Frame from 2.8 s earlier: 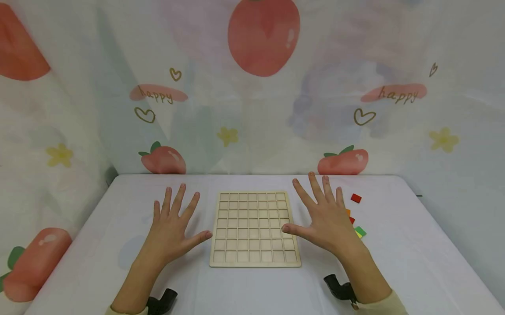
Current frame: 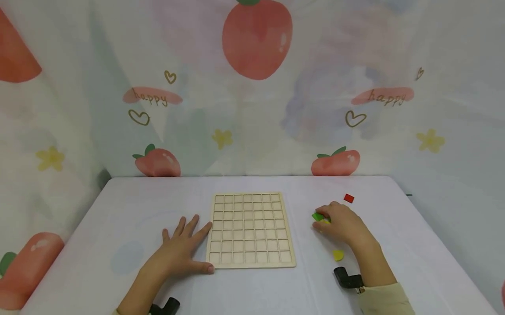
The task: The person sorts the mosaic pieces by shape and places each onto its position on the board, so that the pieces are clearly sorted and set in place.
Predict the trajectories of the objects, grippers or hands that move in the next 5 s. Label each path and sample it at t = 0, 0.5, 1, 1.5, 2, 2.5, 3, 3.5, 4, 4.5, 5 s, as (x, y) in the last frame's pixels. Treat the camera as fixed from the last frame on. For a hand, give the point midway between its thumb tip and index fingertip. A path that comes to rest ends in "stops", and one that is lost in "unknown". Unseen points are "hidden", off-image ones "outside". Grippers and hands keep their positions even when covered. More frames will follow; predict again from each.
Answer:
green square tile: (318, 217) (312, 220) (307, 223) (306, 229) (303, 233) (303, 233) (301, 236) (305, 224) (301, 216) (284, 209) (271, 207)
right hand: (323, 219) (320, 223) (314, 225) (311, 230) (313, 226) (308, 234) (306, 239) (310, 225) (305, 217) (288, 210) (275, 208)

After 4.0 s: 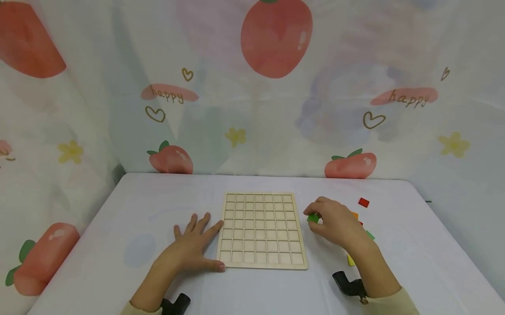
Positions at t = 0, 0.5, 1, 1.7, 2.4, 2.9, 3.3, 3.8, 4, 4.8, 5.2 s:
green square tile: (313, 218) (297, 210) (283, 207) (265, 206) (246, 210) (240, 211) stops
right hand: (317, 220) (301, 212) (287, 209) (270, 208) (251, 212) (245, 214) (244, 215) (244, 215) (244, 214) (252, 215) (254, 218)

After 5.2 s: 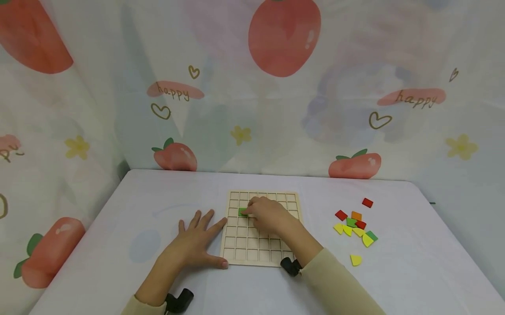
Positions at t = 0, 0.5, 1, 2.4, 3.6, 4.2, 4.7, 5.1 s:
yellow trapezoid tile: (356, 260) (356, 260) (356, 260) (356, 260) (348, 254) (324, 230) (301, 219) (287, 214)
right hand: (258, 216) (282, 211) (318, 207) (360, 243) (353, 250) (331, 223) (309, 213) (295, 208)

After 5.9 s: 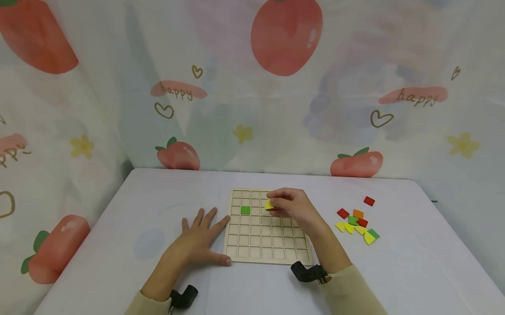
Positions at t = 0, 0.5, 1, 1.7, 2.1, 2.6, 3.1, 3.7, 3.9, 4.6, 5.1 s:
yellow trapezoid tile: (269, 205) (256, 208) (248, 215) (245, 219) stops
right hand: (278, 198) (265, 202) (256, 209) (255, 213) (254, 215) (253, 215) (254, 214) (255, 211) (265, 210) (315, 205) (348, 195)

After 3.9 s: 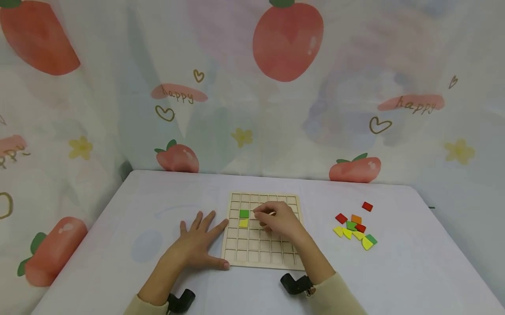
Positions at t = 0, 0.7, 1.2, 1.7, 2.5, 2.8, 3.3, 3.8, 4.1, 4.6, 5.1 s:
red square tile: (341, 219) (341, 219) (341, 219) (341, 219) (340, 218) (338, 219) (338, 217) (331, 223) stops
right hand: (264, 213) (314, 210) (346, 200) (352, 202) (349, 211) (345, 212) (346, 213) (340, 222) (338, 226) (338, 224) (336, 222)

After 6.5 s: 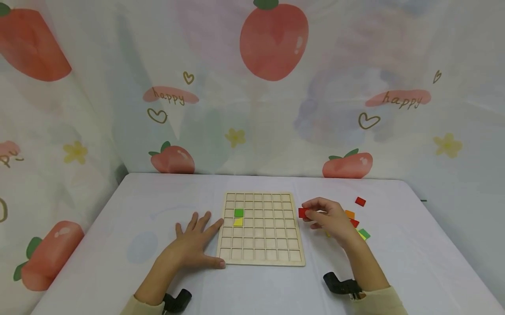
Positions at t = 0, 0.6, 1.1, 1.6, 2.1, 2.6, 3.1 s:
red square tile: (303, 213) (292, 211) (283, 208) (273, 207) (267, 206) (260, 206) (255, 207)
right hand: (312, 207) (302, 207) (293, 204) (283, 203) (277, 203) (270, 202) (265, 203)

